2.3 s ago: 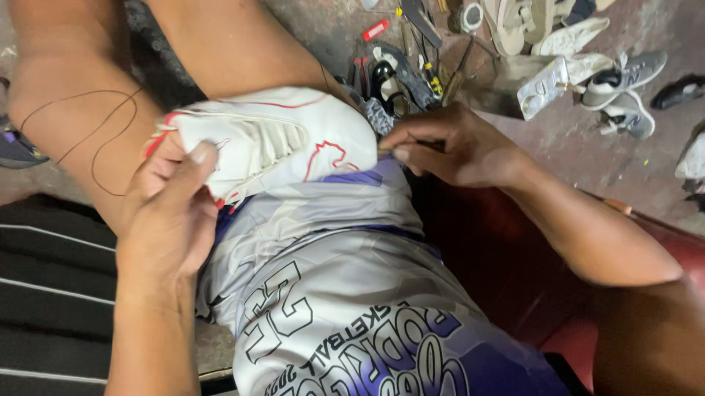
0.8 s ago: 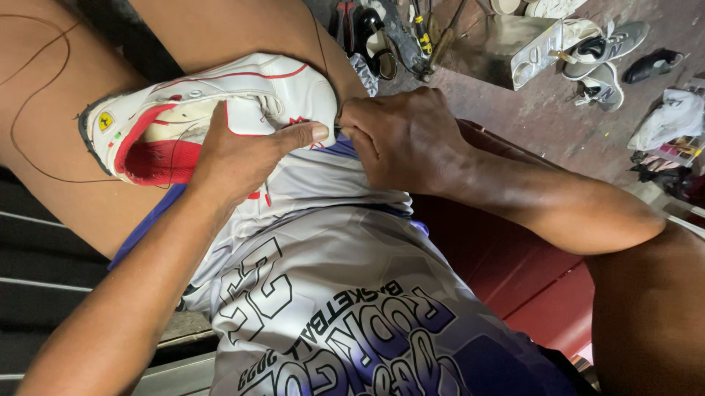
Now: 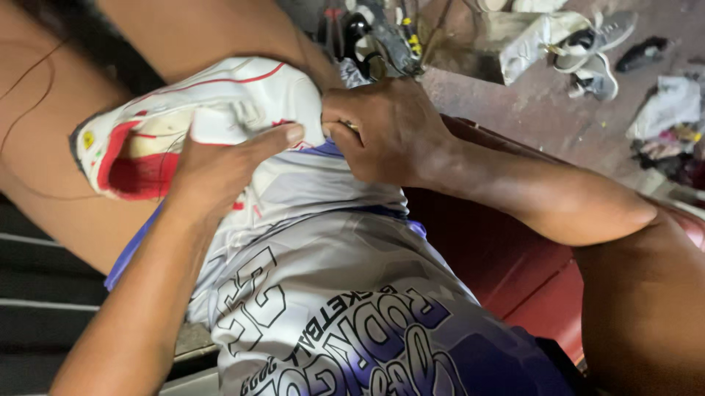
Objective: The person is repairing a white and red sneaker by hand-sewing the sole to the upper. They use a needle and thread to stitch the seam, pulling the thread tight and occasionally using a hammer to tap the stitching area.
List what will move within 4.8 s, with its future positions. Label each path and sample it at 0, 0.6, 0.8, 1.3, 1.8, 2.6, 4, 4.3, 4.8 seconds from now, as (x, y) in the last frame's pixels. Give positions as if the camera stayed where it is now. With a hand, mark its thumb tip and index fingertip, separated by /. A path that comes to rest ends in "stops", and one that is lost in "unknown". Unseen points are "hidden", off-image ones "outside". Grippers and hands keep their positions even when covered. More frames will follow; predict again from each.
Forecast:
white and red sneaker: (204, 116) (206, 113) (205, 118) (217, 116) (189, 102) (203, 116) (219, 134) (217, 133) (227, 126)
wooden-handled stitching awl: (347, 126) (371, 131) (369, 122) (398, 91) (390, 93) stops
black sewing thread: (39, 93) (39, 93) (39, 93) (39, 93) (39, 93) (39, 93) (39, 93) (36, 146) (42, 86)
left hand: (301, 130)/(289, 112) (287, 132)/(279, 103) (255, 131)/(259, 106) (169, 115)/(196, 107) (130, 216)/(132, 165) (165, 180)/(154, 166) (224, 184)/(211, 170) (217, 201)/(204, 193) (217, 177)/(224, 174)
right hand: (335, 121)/(340, 125) (358, 127)/(356, 130) (360, 121)/(359, 122) (368, 96)/(367, 80) (192, 157)/(204, 98) (202, 189)/(239, 152) (274, 187)/(272, 187) (274, 183)/(277, 180) (273, 190)/(272, 184)

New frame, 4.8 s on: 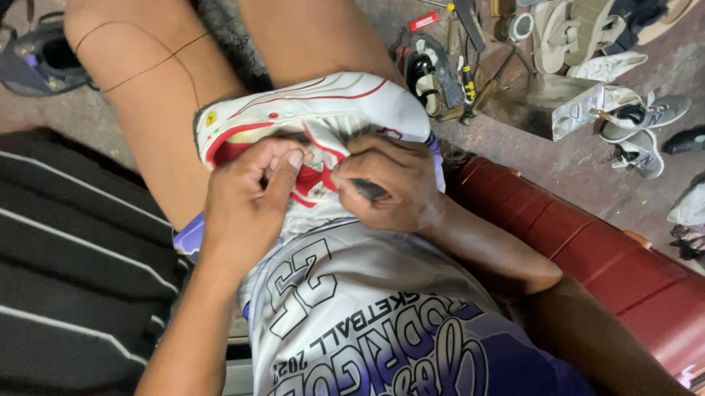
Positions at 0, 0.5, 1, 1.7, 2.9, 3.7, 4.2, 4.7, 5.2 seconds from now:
white and red sneaker: (314, 121) (320, 123) (299, 115) (312, 130) (307, 127) (309, 123) (312, 126) (305, 123) (312, 122)
wooden-handled stitching awl: (452, 112) (452, 112) (440, 115) (417, 135) (402, 132) (404, 134) (425, 131) (404, 131) (424, 132)
black sewing thread: (185, 72) (163, 60) (161, 43) (199, 53) (190, 51) (192, 47) (185, 48) (184, 42) (184, 40)
left hand: (295, 163)/(299, 162) (308, 193)/(321, 164) (300, 176)/(320, 149) (322, 163)/(340, 137) (309, 161)/(323, 141) (308, 158)/(320, 140) (307, 158)/(319, 141) (311, 155)/(322, 139) (306, 153)/(316, 140)
right hand: (340, 179)/(344, 172) (326, 199)/(313, 195) (430, 122)/(416, 118) (429, 139)/(426, 130) (422, 152)/(406, 134) (425, 149)/(413, 132) (431, 131)/(424, 123) (421, 137)/(408, 125) (432, 138)/(428, 123)

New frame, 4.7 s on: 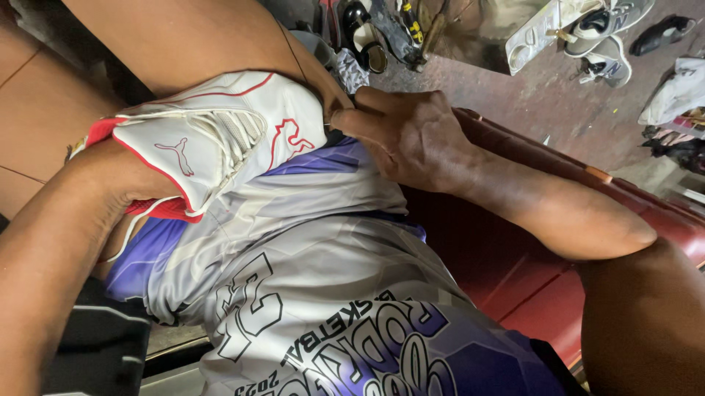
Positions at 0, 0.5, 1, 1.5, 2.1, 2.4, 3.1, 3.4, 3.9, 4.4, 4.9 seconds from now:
white and red sneaker: (215, 137) (225, 134) (230, 131) (243, 124) (282, 130) (282, 130) (299, 125) (276, 120) (241, 123) (234, 126) (240, 115)
wooden-handled stitching awl: (336, 126) (360, 123) (366, 125) (404, 109) (440, 105) (441, 118) (379, 141) (475, 123) (441, 122) (423, 114) (407, 107)
black sewing thread: (22, 66) (25, 62) (30, 76) (35, 68) (48, 62) (41, 78) (9, 76) (336, 108) (366, 155) (394, 164) outside
left hand: (241, 164)/(252, 142) (236, 163)/(246, 143) (230, 153)/(239, 135) (211, 155)/(215, 140) (107, 170)/(123, 154) (403, 183)/(396, 139) (295, 109)/(293, 8) (320, 117)/outside (400, 189)/(425, 26) (407, 172)/(400, 1) (409, 142)/outside
right hand: (360, 127)/(340, 118) (371, 127)/(363, 112) (358, 132)/(373, 119) (377, 139)/(429, 120) (425, 134)/(477, 107) (416, 149)/(466, 120) (351, 180)/(346, 133) (454, 132)/(436, 140) (409, 113)/(423, 109) outside (428, 132)/(400, 92)

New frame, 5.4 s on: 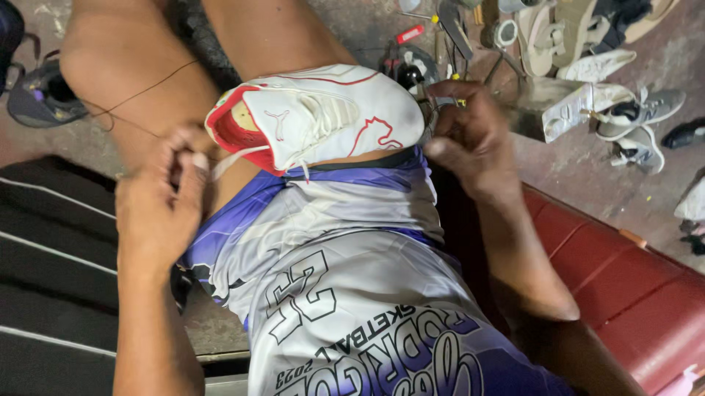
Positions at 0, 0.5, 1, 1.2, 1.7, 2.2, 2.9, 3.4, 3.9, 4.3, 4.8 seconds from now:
white and red sneaker: (314, 116) (312, 110) (297, 118) (293, 114) (279, 114) (295, 107) (274, 114) (274, 109) (271, 119) (274, 121) (292, 156)
wooden-handled stitching awl: (449, 102) (436, 105) (413, 103) (413, 109) (399, 110) (413, 113) (446, 131) (416, 101) (401, 107) (402, 109) (408, 157)
black sewing thread: (143, 93) (130, 103) (172, 104) (168, 108) (104, 145) hidden hidden hidden hidden hidden hidden
left hand: (194, 155)/(185, 134) (207, 167)/(184, 139) (144, 147)/(165, 158) (218, 163)/(193, 175) (13, 186)/(30, 202) (252, 138)/(251, 120) (265, 138)/(258, 125) (257, 149)/(257, 131) (264, 155)/(262, 144) (257, 149)/(263, 149) (222, 212)/(141, 135)
right hand: (426, 141)/(439, 95) (403, 130)/(417, 92) (385, 123)/(396, 81) (373, 120)/(382, 78) (373, 115)/(382, 78) (378, 123)/(392, 85) (405, 154)/(422, 62) (369, 123)/(381, 76) (353, 123)/(370, 88) (359, 123)/(370, 94) (344, 176)/(364, 136)

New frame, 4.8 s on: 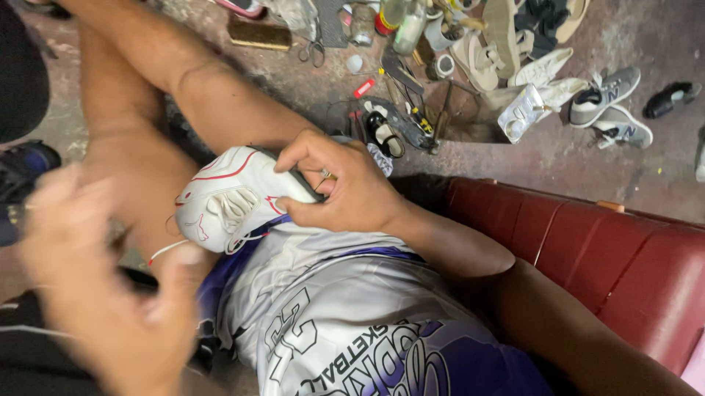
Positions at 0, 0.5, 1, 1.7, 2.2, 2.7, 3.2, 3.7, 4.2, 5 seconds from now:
white and red sneaker: (242, 198) (216, 241) (192, 250) (206, 234) (200, 204) (214, 184) (237, 183) (240, 181) (242, 183) (235, 182)
wooden-handled stitching awl: (327, 176) (304, 229) (283, 276) (251, 269) (308, 236) (329, 208) (347, 207) (335, 208) (335, 201) (324, 187)
left hand: (166, 241)/(109, 202) (109, 256)/(203, 230) (78, 276)/(184, 252) (167, 230)/(210, 226) (279, 190)/(278, 207) (289, 207)/(278, 186) (322, 220)/(306, 190) (326, 219)/(308, 186) (324, 215)/(309, 176) (321, 200)/(302, 159)
right hand: (281, 203)/(285, 168) (301, 220)/(281, 222) (272, 269)/(237, 267) (294, 267)/(253, 257) (324, 234)/(296, 227) (348, 208)/(320, 202) (355, 208)/(338, 203) (344, 206)/(337, 203) (341, 196)/(343, 200) (334, 186)/(336, 184)

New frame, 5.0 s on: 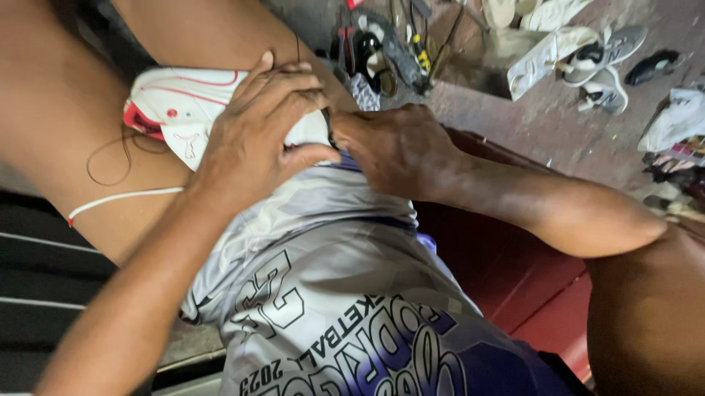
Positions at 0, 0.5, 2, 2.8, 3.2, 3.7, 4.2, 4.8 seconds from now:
white and red sneaker: (215, 116) (242, 119) (220, 125) (222, 125) (226, 119) (209, 122) (228, 118) (220, 117)
wooden-handled stitching awl: (336, 143) (380, 144) (344, 149) (373, 149) (381, 141) (413, 147) stops
left hand: (334, 164)/(319, 102) (198, 139)/(176, 147) (324, 155)/(310, 139) (318, 154)/(309, 131) (297, 145)/(291, 118) (243, 154)/(246, 131) (108, 185)/(104, 149) outside
right hand: (349, 143)/(351, 142) (384, 158)/(361, 151) (349, 151)/(354, 148) (365, 145)/(366, 147) (373, 145)/(368, 140) (282, 223)/(287, 157) (283, 148)/(295, 138) (299, 152)/(313, 141)

